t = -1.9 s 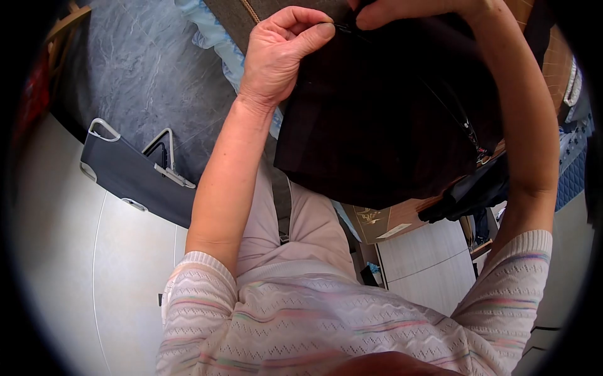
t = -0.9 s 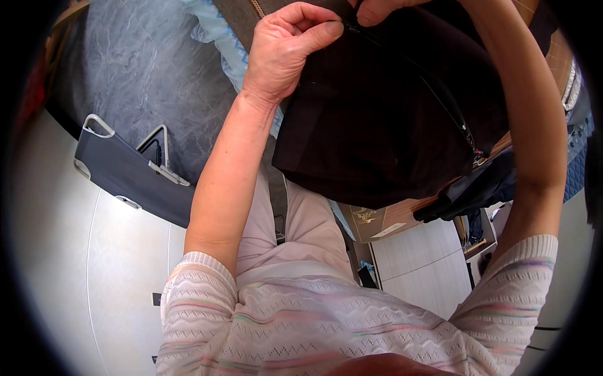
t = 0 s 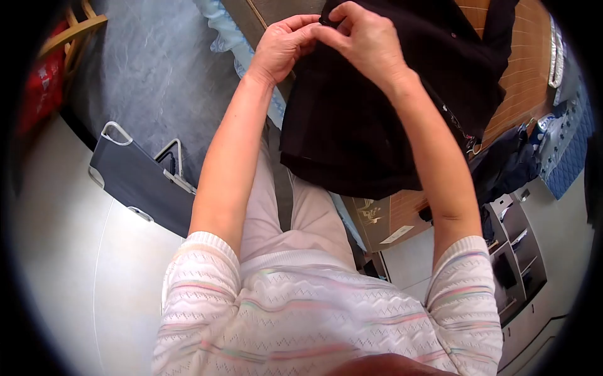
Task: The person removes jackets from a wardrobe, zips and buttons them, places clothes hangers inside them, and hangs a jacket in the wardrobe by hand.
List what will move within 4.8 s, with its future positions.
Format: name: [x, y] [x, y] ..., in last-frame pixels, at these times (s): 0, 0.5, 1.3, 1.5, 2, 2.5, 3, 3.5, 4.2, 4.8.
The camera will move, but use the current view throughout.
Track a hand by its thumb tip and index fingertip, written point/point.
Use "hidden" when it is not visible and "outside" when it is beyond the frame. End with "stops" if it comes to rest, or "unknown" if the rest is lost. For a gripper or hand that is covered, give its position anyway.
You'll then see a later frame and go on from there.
dark maroon zip-up jacket: [386, 94] [404, 93] [411, 105] [421, 104] [390, 95] [401, 97] [404, 100] [398, 95] [398, 96] [391, 95]
left hand: [316, 27]/[322, 19] [331, 22]/[331, 28] [372, 28]/[371, 27] [392, 36]/[389, 34] [350, 24]/[358, 26] [332, 18]/[335, 17] [336, 16]/[335, 13] [332, 42]/[331, 26] [328, 11]/[335, 20] [314, 11]/[315, 10]
right hand: [321, 23]/[339, 21] [335, 32]/[331, 35] [378, 50]/[371, 48] [400, 58]/[394, 54] [422, 58]/[416, 59] [357, 39]/[357, 42] [349, 28]/[354, 38] [348, 27]/[354, 31] [336, 17]/[343, 27] [396, 59]/[401, 72]

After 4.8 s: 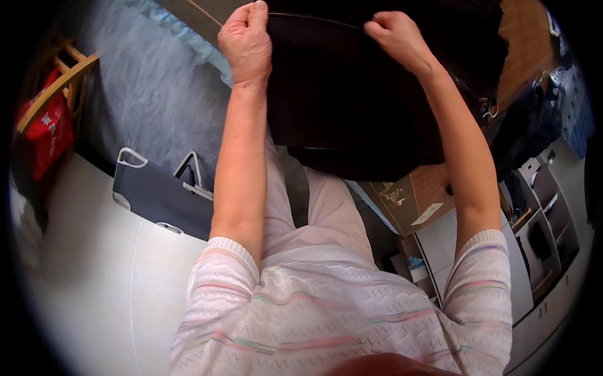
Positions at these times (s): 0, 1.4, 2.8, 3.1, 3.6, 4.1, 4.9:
dark maroon zip-up jacket: [377, 66] [366, 82] [395, 72] [402, 73] [404, 68] [413, 77] [400, 80]
mint green clothes hanger: [490, 112] [490, 112] [490, 112] [485, 121] [494, 134] [483, 143] [475, 137]
left hand: [260, 3]/[264, 1] [267, 60]/[267, 56] [246, 44]/[244, 31] [255, 3]/[250, 5] [259, 3]/[253, 5] [449, 47]/[469, 45] [480, 107]/[488, 100]
right hand: [367, 26]/[377, 38] [448, 140]/[453, 137] [470, 152]/[469, 148] [480, 121]/[479, 123] [484, 129]/[486, 132] [477, 134]/[475, 131] [472, 131]/[465, 134]

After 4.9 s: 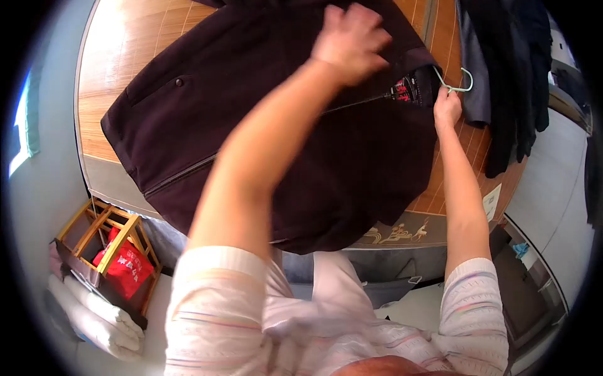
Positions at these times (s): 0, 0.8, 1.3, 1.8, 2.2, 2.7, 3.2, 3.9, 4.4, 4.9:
dark maroon zip-up jacket: [292, 127] [287, 127] [285, 130] [293, 132] [290, 132] [281, 110] [282, 113] [278, 119] [261, 192] outside
left hand: [383, 59]/[386, 35] [203, 54]/[183, 37] [279, 56]/[286, 36] [310, 44]/[310, 41] [277, 86]/[277, 86] [217, 3]/outside outside [160, 153]/[141, 141] [161, 154]/[142, 140] [207, 213]/[206, 189]

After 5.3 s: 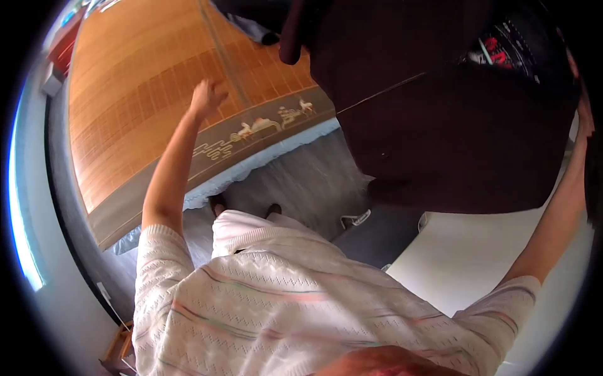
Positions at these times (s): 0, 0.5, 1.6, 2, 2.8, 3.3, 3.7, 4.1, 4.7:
dark maroon zip-up jacket: [433, 99] [460, 179] [479, 160] [472, 167] [426, 184] [404, 136] [383, 114] [409, 144] [378, 155]
left hand: [226, 94]/[221, 81] [404, 62]/[415, 39] [448, 130]/[447, 127] [443, 151]/[445, 149] unknown

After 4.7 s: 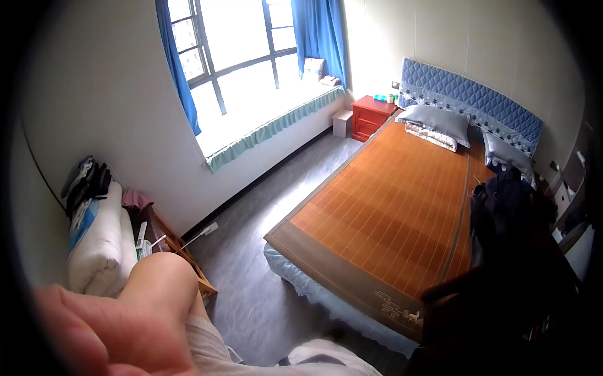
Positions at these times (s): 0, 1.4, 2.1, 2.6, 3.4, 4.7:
dark maroon zip-up jacket: [495, 305] [513, 356] hidden [529, 351] hidden [497, 250]
left hand: [114, 370]/[97, 366] [440, 343]/[443, 343] [545, 317]/[547, 312] [550, 313]/[550, 312] [524, 331]/[528, 332] [495, 211]/[501, 204]

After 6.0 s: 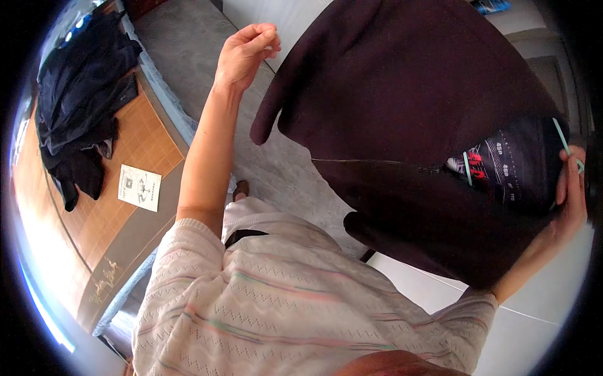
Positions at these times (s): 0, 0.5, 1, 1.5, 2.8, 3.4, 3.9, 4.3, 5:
dark maroon zip-up jacket: [415, 132] [451, 142] [467, 133] [445, 70] outside outside outside outside hidden
mint green clothes hanger: [573, 160] [559, 134] [540, 107] [493, 40] hidden outside hidden hidden hidden
left hand: [271, 31]/[275, 34] [431, 58]/[455, 35] [457, 49]/[467, 47] [477, 29]/[479, 40] outside outside unknown
right hand: [571, 157]/[567, 145] [551, 127]/[545, 121] [529, 101]/[524, 101] [484, 36]/[479, 39] outside outside outside outside unknown

